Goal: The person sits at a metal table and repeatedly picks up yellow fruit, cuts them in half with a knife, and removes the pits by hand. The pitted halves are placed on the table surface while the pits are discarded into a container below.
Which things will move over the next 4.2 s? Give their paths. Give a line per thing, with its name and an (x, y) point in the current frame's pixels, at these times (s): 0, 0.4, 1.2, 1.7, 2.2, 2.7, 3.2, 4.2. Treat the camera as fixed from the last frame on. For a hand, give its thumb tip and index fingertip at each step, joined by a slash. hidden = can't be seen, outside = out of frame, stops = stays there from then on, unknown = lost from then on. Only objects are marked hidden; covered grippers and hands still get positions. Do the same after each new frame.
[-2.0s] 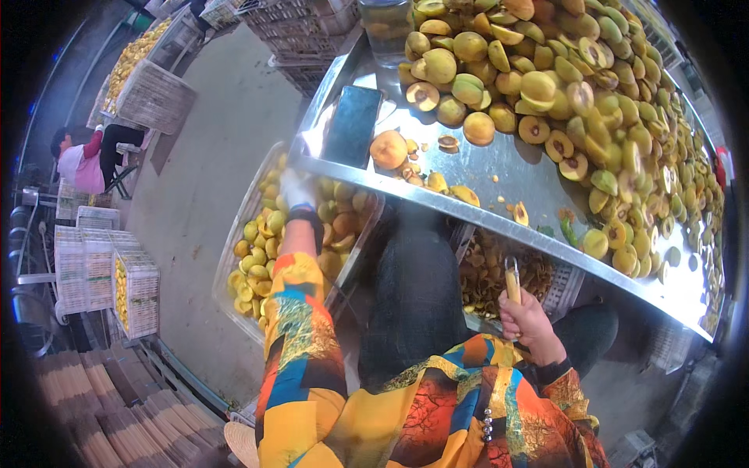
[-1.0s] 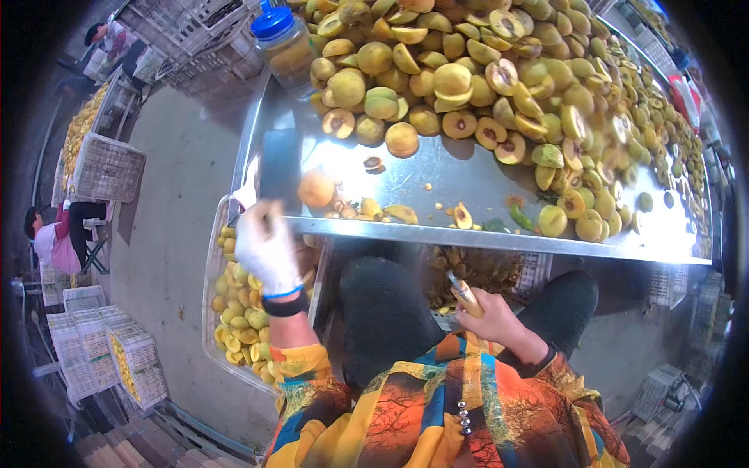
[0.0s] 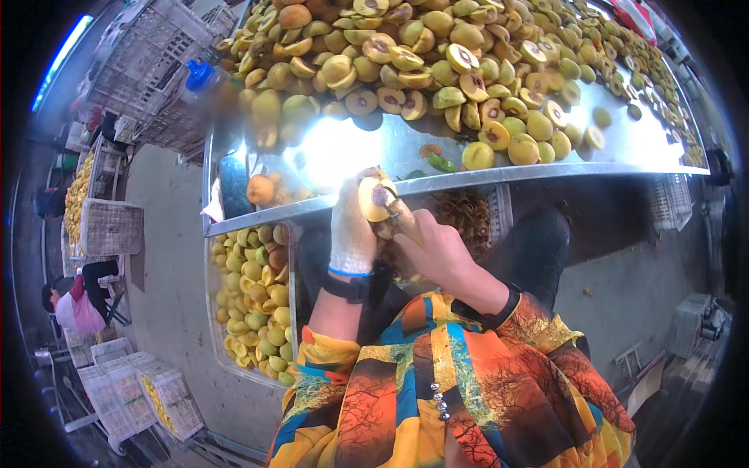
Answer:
wooden-handled pitting knife: (398, 212) (406, 227) (402, 245) (391, 243) (382, 249) (397, 249) (417, 224) (416, 249)
yellow-orange peach half: (376, 198) (390, 216) (392, 218) (369, 224) (375, 224) (394, 216) (246, 262) hidden
left hand: (348, 177)/(375, 172) (367, 194)/(386, 187) (373, 193)/(388, 205) (351, 192)/(382, 199) (364, 196)/(378, 208) (392, 193)/(396, 201) (251, 250)/(247, 246) (266, 169)/(257, 162)
right hand: (398, 238)/(416, 228) (410, 253)/(426, 246) (399, 268)/(405, 265) (388, 270)/(395, 268) (376, 272)/(383, 274) (392, 272)/(397, 270) (416, 244)/(416, 247) (409, 272)/(412, 267)

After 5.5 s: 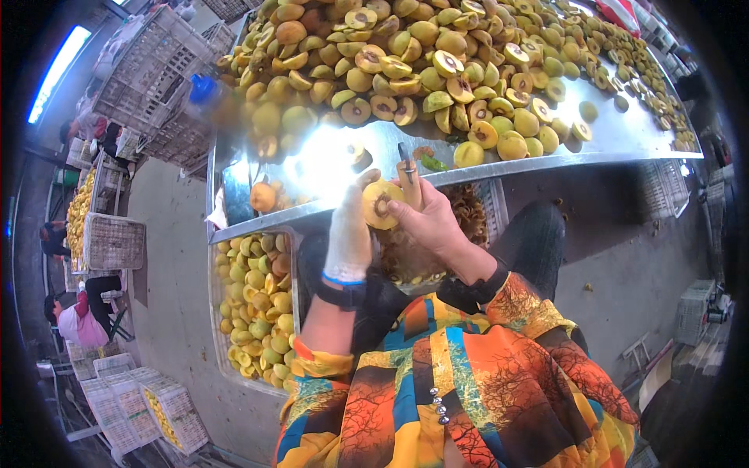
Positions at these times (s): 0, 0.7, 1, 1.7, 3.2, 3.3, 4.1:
wooden-handled pitting knife: (408, 178) (386, 228) (383, 236) (393, 256) hidden hidden hidden
yellow peach half: (380, 205) (368, 213) (366, 220) (386, 231) hidden hidden hidden
left hand: (353, 181)/(377, 177) (331, 202)/(355, 193) (335, 202)/(360, 200) (372, 209)/(382, 210) (289, 183)/(283, 179) (317, 167)/(309, 159) (369, 194)/(386, 184)
right hand: (387, 203)/(394, 183) (385, 249)/(404, 239) (387, 260)/(402, 251) (390, 277)/(399, 274) (402, 257)/(405, 248) (402, 255)/(405, 245) (389, 225)/(395, 213)

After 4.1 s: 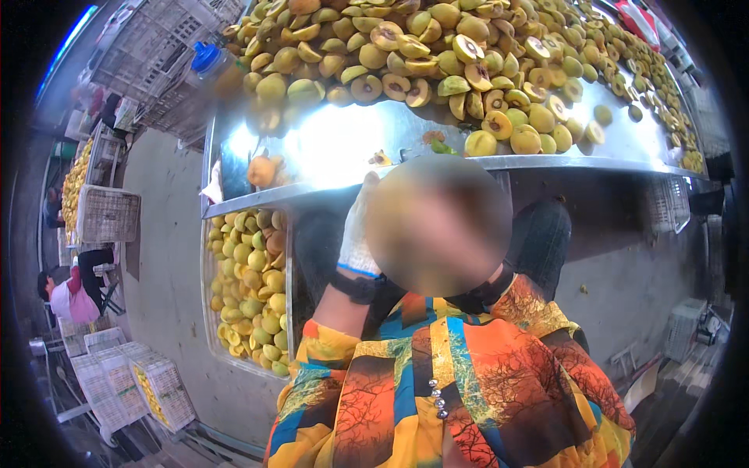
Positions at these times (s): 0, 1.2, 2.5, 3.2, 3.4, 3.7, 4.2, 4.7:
wooden-handled pitting knife: hidden (396, 226) (407, 222) (481, 199) (471, 154) (433, 177) (404, 209) (405, 209)
yellow peach half with red center: (418, 92) (418, 92) (418, 92) (423, 94) (438, 143) (403, 193) (391, 196) (394, 192)
left hand: (377, 176)/(395, 166) (364, 178)/(390, 183) (267, 253)/(261, 260) (430, 109)/(417, 93) (422, 167)/(434, 136) (358, 169)/(393, 160) (355, 174)/(382, 174) (354, 171)/(384, 171)
right hand: (395, 210)/(401, 197) (410, 236)/(402, 250) (396, 242)/(397, 233) (462, 223)/(467, 203) (456, 174)/(452, 162) (416, 194)/(413, 179) (400, 234)/(420, 225) (401, 234)/(422, 230)

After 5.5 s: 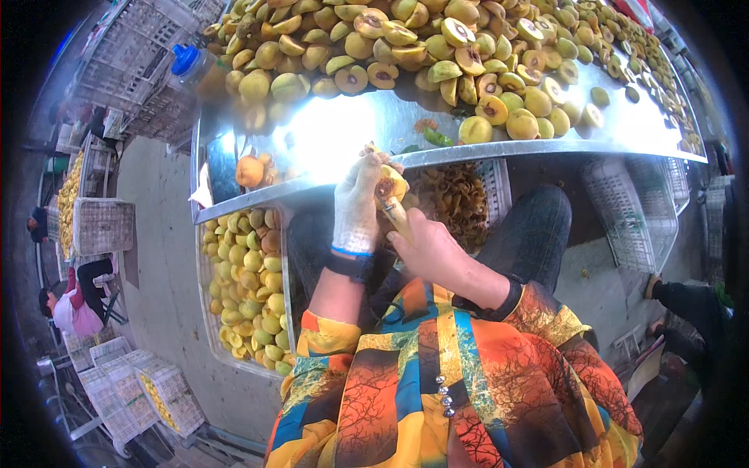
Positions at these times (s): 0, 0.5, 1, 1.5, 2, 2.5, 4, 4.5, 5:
left hand: (365, 155)/(385, 157) (360, 157)/(375, 159) (379, 161)/(390, 167) (362, 148)/(392, 155) (248, 283)/(241, 284) (268, 298)/(257, 291) (565, 130)/(573, 105) (512, 132)/(531, 106) (417, 138)/(428, 105)
right hand: (393, 235)/(411, 229) (395, 231)/(412, 223) (394, 242)/(404, 236) (409, 231)/(411, 210) (424, 213)/(400, 204) (399, 207)/(393, 216) (526, 208)/(525, 199) (530, 195)/(527, 190) (459, 209)/(461, 200)

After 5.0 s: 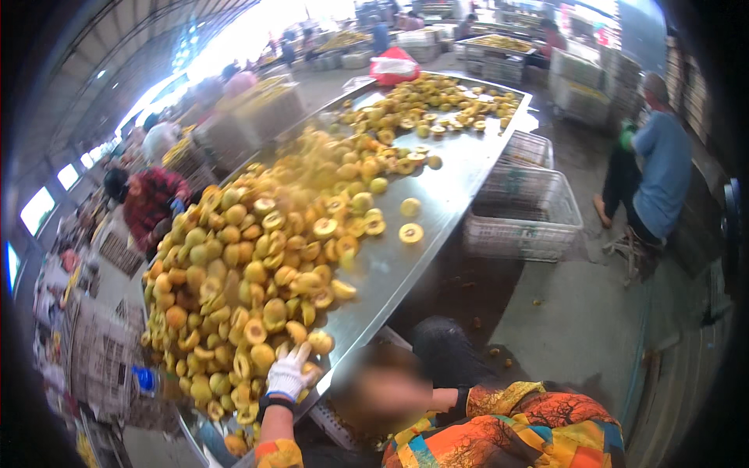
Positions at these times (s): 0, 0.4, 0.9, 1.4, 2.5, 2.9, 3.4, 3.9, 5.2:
wooden-handled pitting knife: hidden hidden hidden (315, 393) (315, 415) (335, 426) (341, 430) (345, 434) (346, 418)
yellow peach half: hidden hidden hidden (308, 432) (319, 436) (316, 426) (323, 425) (319, 427) outside
left hand: (316, 371)/(307, 346) (250, 416)/(244, 410) (296, 370)/(273, 367) (313, 437)/(280, 416) (289, 432)/(305, 421) (287, 426)/(300, 415) (298, 414)/(314, 411) (300, 420)/(309, 419) outside
right hand: (367, 400)/(368, 390) (368, 393)/(371, 382) (366, 405)/(363, 386) (332, 426)/(319, 418) (319, 434)/(312, 419) (344, 438)/(352, 424) (353, 442)/(357, 430) (352, 448)/(356, 439) (354, 431)/(357, 427)

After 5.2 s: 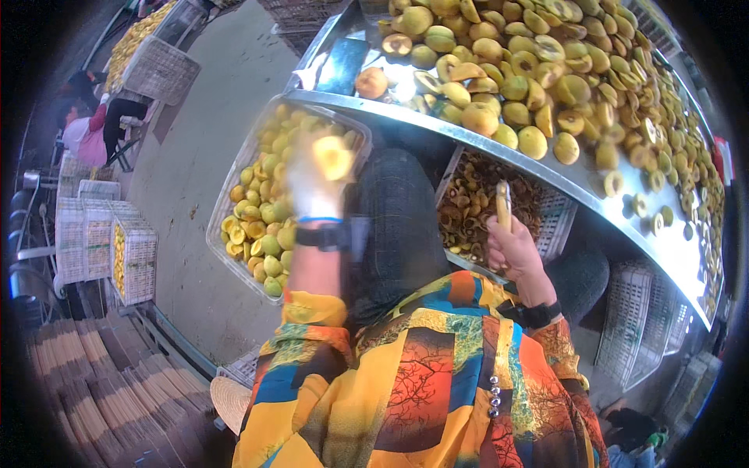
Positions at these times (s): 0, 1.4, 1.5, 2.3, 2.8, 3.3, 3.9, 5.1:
wooden-handled pitting knife: (503, 207) (534, 172) (542, 162) (596, 151) (516, 174) (516, 178) (496, 191) (490, 218)
large orange-yellow peach half: (480, 119) (492, 122) (498, 132) (505, 171) (490, 180) (493, 192) (487, 171) (498, 188)
large yellow peach half: hidden (519, 119) (532, 128) (578, 149) (613, 160) stops
left hand: (296, 134)/(324, 134) (492, 104)/(488, 105) (489, 100)/(497, 107) (510, 161)/(514, 145) (472, 124)/(491, 146) (496, 153)/(512, 170) (476, 137)/(489, 147) (501, 157)/(503, 173)
right hand: (490, 223)/(493, 224) (505, 197)/(512, 180) (518, 178)/(524, 164) (581, 154)/(565, 150) (494, 188)/(503, 169) (499, 194)/(508, 182) (486, 209)/(502, 212) (475, 230)/(482, 231)

